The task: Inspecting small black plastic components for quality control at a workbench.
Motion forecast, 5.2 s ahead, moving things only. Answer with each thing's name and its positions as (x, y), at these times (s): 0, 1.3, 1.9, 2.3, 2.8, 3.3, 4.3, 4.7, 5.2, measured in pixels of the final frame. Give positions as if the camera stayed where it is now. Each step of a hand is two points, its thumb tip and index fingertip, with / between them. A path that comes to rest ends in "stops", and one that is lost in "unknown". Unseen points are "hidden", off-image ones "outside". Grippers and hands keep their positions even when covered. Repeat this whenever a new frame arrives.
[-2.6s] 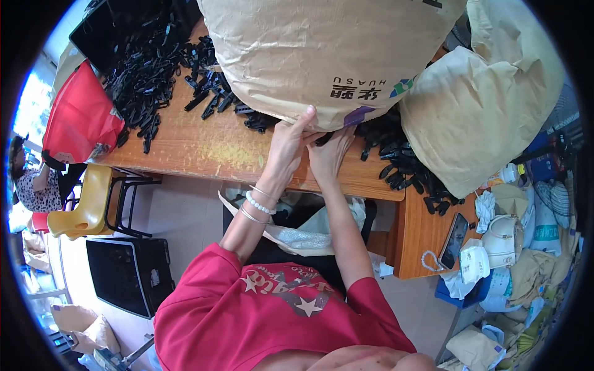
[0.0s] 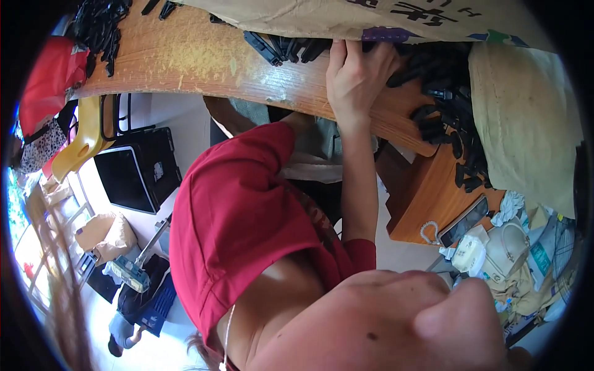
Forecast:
bunch of black plastic parts: (445, 111) (445, 111) (445, 111) (445, 111) (466, 115) (458, 96) (459, 109) (458, 98) (450, 99)
black plastic clip: hidden (323, 117) (316, 132) hidden hidden hidden hidden hidden hidden
left hand: (284, 150)/(291, 142) (306, 110)/(324, 102) (314, 149)/(323, 122) (304, 151)/(302, 131) (445, 164)/(465, 159) (423, 121)/(433, 105) (461, 70)/(477, 61) (454, 58)/(466, 53) (448, 66)/(474, 72)
right hand: (342, 42)/(351, 29) (347, 133)/(346, 118) (324, 138)/(336, 123) (430, 147)/(436, 140) (480, 154)/(489, 167) (471, 141)/(480, 143) (452, 114)/(459, 105) (400, 88)/(444, 89) (410, 94)/(449, 92)

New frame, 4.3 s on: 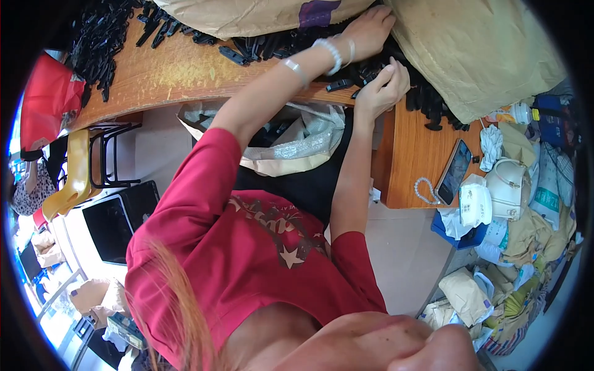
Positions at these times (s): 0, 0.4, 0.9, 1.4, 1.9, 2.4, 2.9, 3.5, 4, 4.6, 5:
bunch of black plastic parts: (394, 67) (392, 62) (381, 61) (358, 56) stops
black plastic part: hidden hidden hidden (298, 116) (290, 96) (290, 103) (281, 117) hidden hidden hidden hidden
black plastic part: hidden hidden hidden (343, 92) (337, 84) (302, 113) (289, 121) hidden hidden hidden hidden
black plastic part: hidden hidden hidden hidden hidden hidden hidden (313, 83) (275, 108) (277, 112) hidden
left hand: (380, 33)/(388, 20) (374, 32)/(382, 24) (366, 31)/(386, 26) (296, 93)/(308, 95) (280, 91)/(297, 100) (293, 120)/(300, 96) (279, 133)/(286, 111) (246, 49)/(234, 54) (259, 87)/(269, 89) (269, 121)/(275, 99) (265, 94)/(264, 88)
right hand: (386, 64)/(389, 58) (337, 66)/(372, 53) (346, 64)/(377, 52) (353, 98)/(346, 85) (343, 89)/(341, 79) (307, 119)/(306, 106) (289, 125)/(295, 104) (317, 87)/(319, 80) (284, 110)/(282, 97) (279, 115)/(284, 94) (316, 80)/(316, 68)

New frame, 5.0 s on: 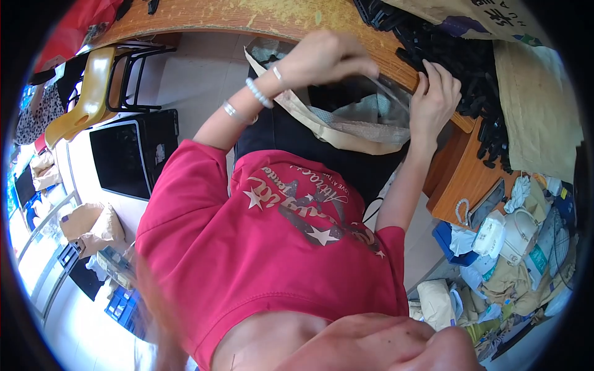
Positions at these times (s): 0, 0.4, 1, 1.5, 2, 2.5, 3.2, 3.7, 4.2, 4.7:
black plastic part: hidden (418, 62) (378, 77) (383, 82) (375, 86) hidden hidden hidden hidden hidden
black plastic part: hidden hidden (380, 66) (386, 72) (369, 78) hidden hidden hidden hidden hidden
black plastic part: hidden (396, 48) (396, 48) (396, 48) (396, 48) (390, 47) (378, 66) hidden hidden hidden
black plastic part: hidden hidden hidden hidden hidden hidden hidden (410, 45) (378, 57) (380, 64)
black plastic part: hidden hidden hidden hidden hidden hidden (370, 20) (370, 26) (370, 33) (373, 52)
left hand: (372, 66)/(366, 57) (350, 4)/(336, 4) (369, 51)/(377, 47) (373, 89)/(386, 67) (368, 94)/(379, 73) (367, 5)/(358, 0) (372, 72)/(377, 52) (376, 41)/(369, 25) (369, 31)/(368, 33) (374, 75)/(377, 53)
right hand: (419, 73)/(424, 63) (413, 64)/(421, 51) (388, 82)/(389, 74) (387, 88)/(395, 81) (380, 88)/(391, 77) (394, 52)/(400, 47) (387, 71)/(394, 56) (406, 48)/(413, 41) (388, 66)/(389, 54) (387, 72)/(393, 63)

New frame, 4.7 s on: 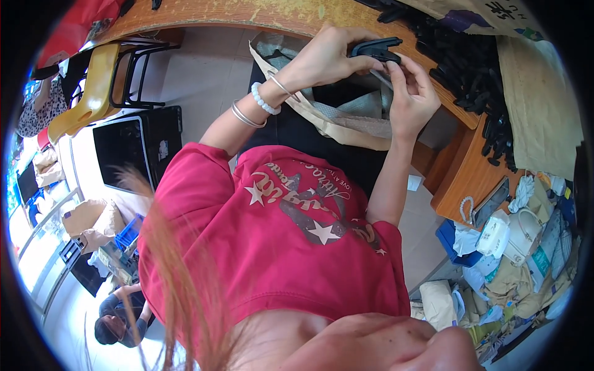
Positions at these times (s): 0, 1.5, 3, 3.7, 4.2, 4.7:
black plastic part: hidden hidden (387, 47) (398, 68) hidden hidden
black plastic part: hidden hidden (350, 8) (350, 8) (350, 8) (366, 18)
left hand: (376, 68)/(378, 47) (379, 79)/(388, 56) (381, 37)/(388, 41) (385, 84)/(402, 59) (364, 44)/(369, 28) (376, 27)/(372, 14)
right hand: (389, 65)/(395, 56) (397, 72)/(401, 60) (418, 74)/(421, 52) (397, 81)/(414, 61) (413, 72)/(419, 62) (418, 67)/(421, 51)

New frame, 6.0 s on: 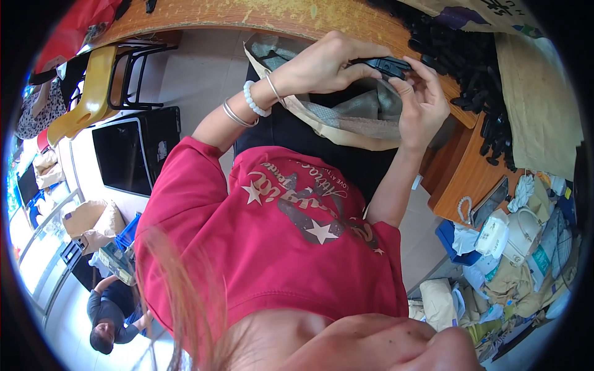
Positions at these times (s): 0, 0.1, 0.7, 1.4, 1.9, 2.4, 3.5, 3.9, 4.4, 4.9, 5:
black plastic part: hidden hidden (425, 68) (389, 59) (390, 64) hidden hidden hidden hidden hidden hidden
black plastic part: hidden hidden hidden hidden hidden hidden (376, 23) (393, 39) (383, 53) hidden hidden
black plastic part: hidden hidden hidden hidden hidden (426, 51) (408, 45) (402, 48) (391, 58) hidden hidden
left hand: (374, 77)/(390, 52) (378, 84)/(389, 60) (361, 13)/(366, 2) (392, 47)/(395, 40) (382, 67)/(393, 42) (378, 26)/(378, 7) (375, 15)/(380, 29) (397, 55)/(400, 42) (381, 66)/(392, 45) (400, 11)/(378, 11) (399, 20)/(395, 13)
right hand: (390, 76)/(405, 55) (391, 78)/(400, 62) (421, 67)/(428, 61) (402, 69)/(407, 57) (399, 66)/(418, 48) (428, 55)/(433, 49) (418, 56)/(421, 50) (406, 57)/(411, 47) (398, 62)/(402, 49) (405, 49)/(414, 43) (406, 53)/(416, 50)

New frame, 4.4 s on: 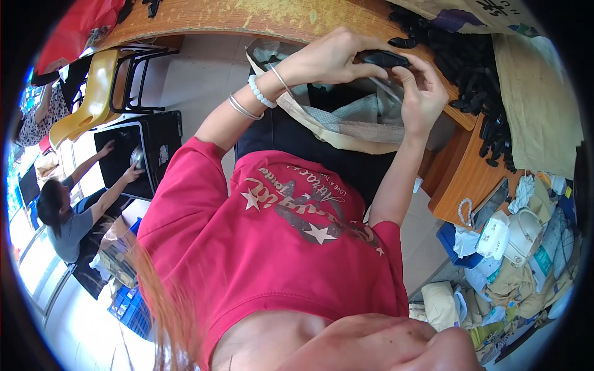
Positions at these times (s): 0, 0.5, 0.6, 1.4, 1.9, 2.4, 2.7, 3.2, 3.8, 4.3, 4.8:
black plastic part: hidden (404, 50) (406, 53) (409, 54) (392, 72) (381, 72) (389, 82) (382, 80) hidden hidden hidden
black plastic part: hidden hidden hidden (390, 31) (363, 58) (381, 61) (385, 76) (377, 73) hidden hidden hidden
black plastic part: hidden hidden hidden hidden hidden hidden hidden hidden (426, 66) (405, 62) (398, 63)
black plastic part: hidden hidden hidden hidden hidden hidden hidden hidden (411, 35) (398, 49) (396, 52)
left hand: (378, 70)/(389, 48) (396, 15)/(375, 15) (396, 24)/(392, 17) (389, 37)/(373, 28) (370, 48)/(374, 52) (374, 81)/(380, 59) (378, 91)/(384, 71) (375, 93)/(379, 71) (411, 26)/(403, 31) (386, 43)/(387, 42) (387, 67)/(391, 47)
right hand: (396, 66)/(399, 52) (403, 52)/(411, 46) (403, 57)/(413, 53) (416, 58)/(418, 49) (405, 83)/(407, 67) (392, 79)/(403, 59) (389, 90)/(396, 70) (392, 86)/(393, 72) (424, 66)/(431, 61) (414, 68)/(414, 56) (412, 68)/(429, 53)

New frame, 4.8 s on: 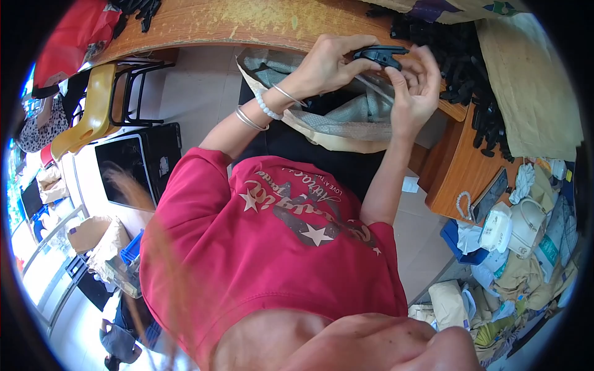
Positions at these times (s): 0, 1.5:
left hand: (372, 66)/(375, 46) (367, 23)/(364, 22)
right hand: (396, 64)/(412, 47) (425, 58)/(434, 52)

